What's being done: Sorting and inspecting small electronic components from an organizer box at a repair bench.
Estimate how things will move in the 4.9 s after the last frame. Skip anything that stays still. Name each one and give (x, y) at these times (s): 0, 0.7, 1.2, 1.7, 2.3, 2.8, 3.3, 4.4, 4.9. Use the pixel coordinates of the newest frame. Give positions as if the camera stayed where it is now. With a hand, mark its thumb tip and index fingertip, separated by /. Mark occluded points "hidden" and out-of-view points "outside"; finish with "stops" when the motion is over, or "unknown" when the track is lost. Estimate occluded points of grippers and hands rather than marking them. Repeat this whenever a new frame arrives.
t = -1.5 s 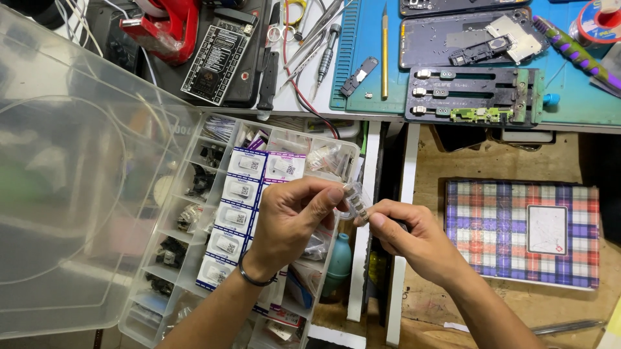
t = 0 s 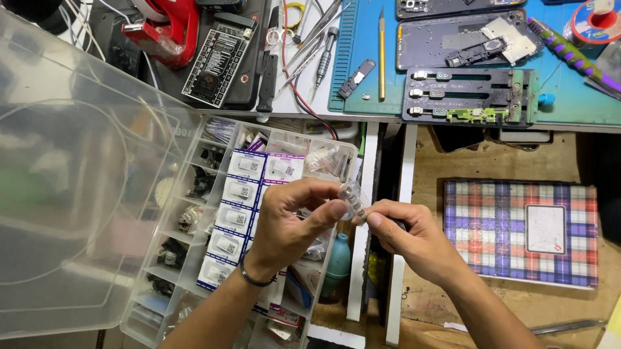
clear plastic strip of metal connectors: (353, 202) (408, 222) (401, 240) (414, 223) (425, 229) hidden hidden hidden hidden
left hand: (348, 207)/(349, 195) (396, 216)/(396, 222) (396, 226)/(377, 226) (201, 191)/(198, 177) (195, 176)/(191, 180) (353, 222)/(359, 207) (355, 225)/(361, 206) (358, 223)/(369, 215) (357, 223)/(368, 214)
right hand: (372, 217)/(356, 226) (415, 180)/(393, 178) (389, 193)/(374, 205) (399, 195)/(400, 188) (417, 176)/(422, 204) (387, 199)/(373, 206) (378, 213)/(372, 238) (382, 210)/(371, 232) (386, 211)/(371, 232)

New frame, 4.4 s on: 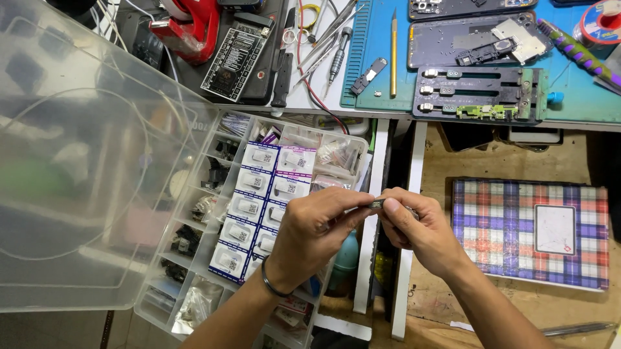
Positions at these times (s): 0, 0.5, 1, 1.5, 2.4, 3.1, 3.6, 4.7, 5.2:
clear plastic strip of metal connectors: hidden hidden hidden hidden (400, 231) (401, 230) (415, 226) (406, 246) (403, 243)
black component carrier tape strip: hidden hidden hidden hidden hidden hidden hidden (373, 215) (362, 199)
left hand: (367, 209)/(378, 200) (366, 209)/(377, 199) (367, 208)/(380, 199) (369, 207)/(380, 200) (384, 221)/(382, 222) (309, 193)/(312, 181) (222, 184)/(233, 163) (360, 222)/(375, 222) (358, 216)/(365, 208)
right hand: (390, 200)/(379, 221) (394, 201)/(378, 221) (393, 199)/(379, 224) (392, 199)/(380, 223) (398, 187)/(370, 211) (391, 190)/(399, 216) (409, 179)/(408, 200) (384, 201)/(373, 211) (378, 206)/(361, 211)

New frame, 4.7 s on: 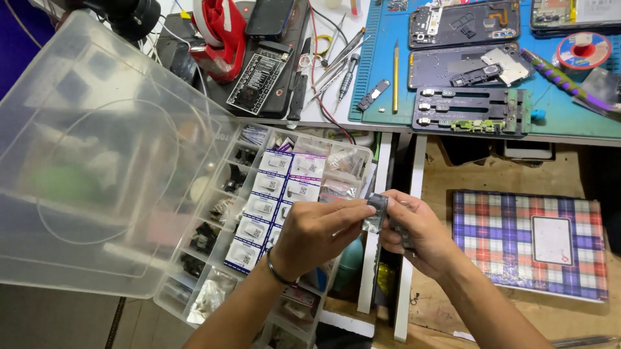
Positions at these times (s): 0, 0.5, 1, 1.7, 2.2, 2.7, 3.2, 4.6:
clear plastic strip of metal connectors: (407, 242) (403, 240) (403, 230) (403, 215) (404, 215) (406, 216) (408, 216) hidden
black component carrier tape strip: (376, 211) (366, 197) (365, 202) (360, 199) (362, 201) (361, 201) (364, 201) (365, 215)
left hand: (363, 214)/(376, 212) (362, 209)/(368, 201) (362, 210)/(365, 196) (351, 201)/(351, 195) (353, 199)/(353, 197) (353, 201)/(353, 197) (356, 204)/(361, 196) (355, 221)/(361, 224)
right hand: (386, 201)/(376, 211) (381, 206)/(365, 211) (375, 209)/(365, 217) (379, 209)/(374, 225) (378, 210)/(369, 222) (379, 211)/(368, 222) (381, 209)/(367, 216) (379, 213)/(371, 229)

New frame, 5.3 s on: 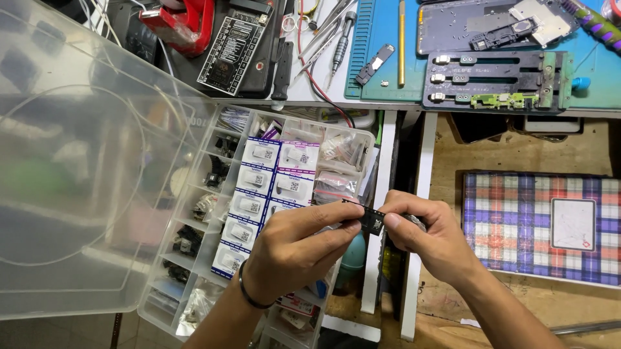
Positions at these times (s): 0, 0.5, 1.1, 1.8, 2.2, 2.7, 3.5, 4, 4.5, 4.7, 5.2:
clear plastic strip of metal connectors: hidden (418, 220) (407, 220) (408, 218) (407, 217) (422, 203) (430, 193) (429, 193) (424, 195) (410, 208) (423, 233)
black component carrier tape strip: (367, 217) (364, 212) (363, 202) (361, 195) (362, 195) (378, 180) (394, 166) (392, 167) (382, 174) (367, 189) (411, 214)
left hand: (355, 231)/(353, 232) (357, 224)/(356, 212) (353, 210)/(357, 186) (360, 214)/(362, 187) (361, 214)/(364, 187) (345, 191)/(353, 178) (380, 83)/(379, 83) (382, 85)/(389, 83) (380, 153)/(378, 143) (369, 187)/(369, 173) (399, 226)/(422, 235)
right hand: (387, 218)/(372, 226) (388, 215)/(376, 222) (374, 216)/(374, 227) (378, 214)/(376, 226) (378, 214)/(377, 226) (392, 197)/(394, 211) (403, 184)/(398, 189) (400, 184)/(396, 191) (393, 189)/(389, 198) (378, 203)/(375, 211) (439, 170)/(393, 194)

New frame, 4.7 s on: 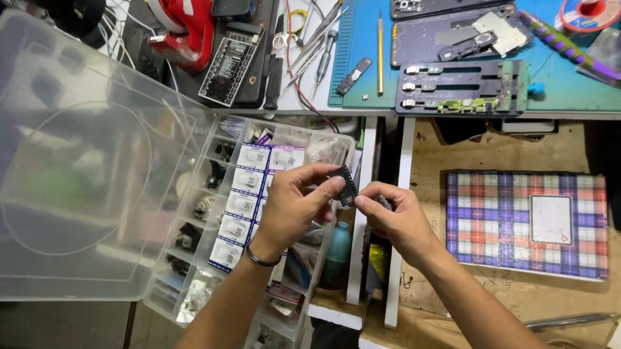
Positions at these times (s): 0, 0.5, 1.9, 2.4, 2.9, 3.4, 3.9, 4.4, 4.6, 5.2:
clear plastic strip of metal connectors: (384, 203) (395, 225) (415, 226) (411, 229) (402, 235) hidden hidden hidden hidden (406, 233)
black component carrier tape strip: (343, 186) (379, 207) (413, 208) (410, 208) (399, 217) (393, 222) (387, 227) (381, 232) (383, 230) (404, 213)
small black tape piece with connector: hidden hidden hidden hidden (311, 197) (357, 208) (361, 206) hidden hidden hidden
left hand: (342, 183)/(344, 171) (364, 216)/(381, 223) (210, 175)/(209, 171) (205, 177)/(200, 186) (304, 209)/(310, 205) (347, 218)/(349, 204) (353, 221)/(353, 214) (360, 222)/(354, 231) (356, 218)/(344, 240) (215, 162)/(218, 165)
right hand: (355, 199)/(353, 206) (407, 168)/(369, 190) (403, 188)/(406, 191) (397, 187)/(400, 189) (387, 197)/(385, 200) (368, 205)/(365, 222) (373, 210)/(365, 213) (366, 202)/(365, 216) (367, 195)/(369, 215) (390, 188)/(393, 188)

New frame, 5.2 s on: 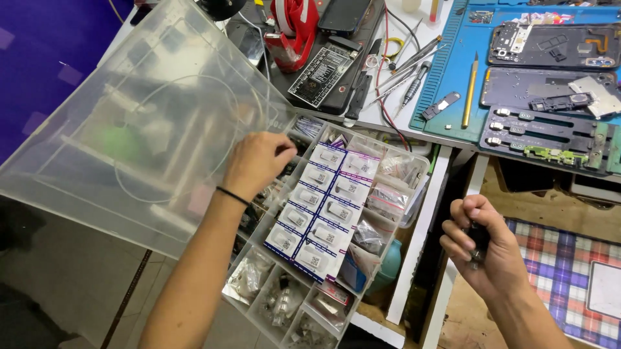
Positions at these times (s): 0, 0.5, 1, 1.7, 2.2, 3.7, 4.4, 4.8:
black component carrier tape strip: (478, 238) (482, 237) (479, 239) (470, 240) (463, 242) (479, 248) (484, 245) (479, 242)
black component carrier tape strip: hidden hidden hidden (359, 182) (425, 213) (476, 227) stops
left hand: (297, 151)/(296, 155) (285, 162)/(279, 167) (279, 155)/(271, 167) (354, 171)/(342, 186) (421, 197)/(422, 207) (267, 158)/(276, 167) (269, 164)/(278, 168) (277, 168)/(272, 168)
right hand: (467, 211)/(471, 212) (474, 206)/(474, 208) (471, 206)/(464, 206) (471, 201)/(466, 227) (458, 204)/(465, 228) (464, 221)/(459, 217) (469, 224)/(476, 225) (469, 218)/(471, 215)

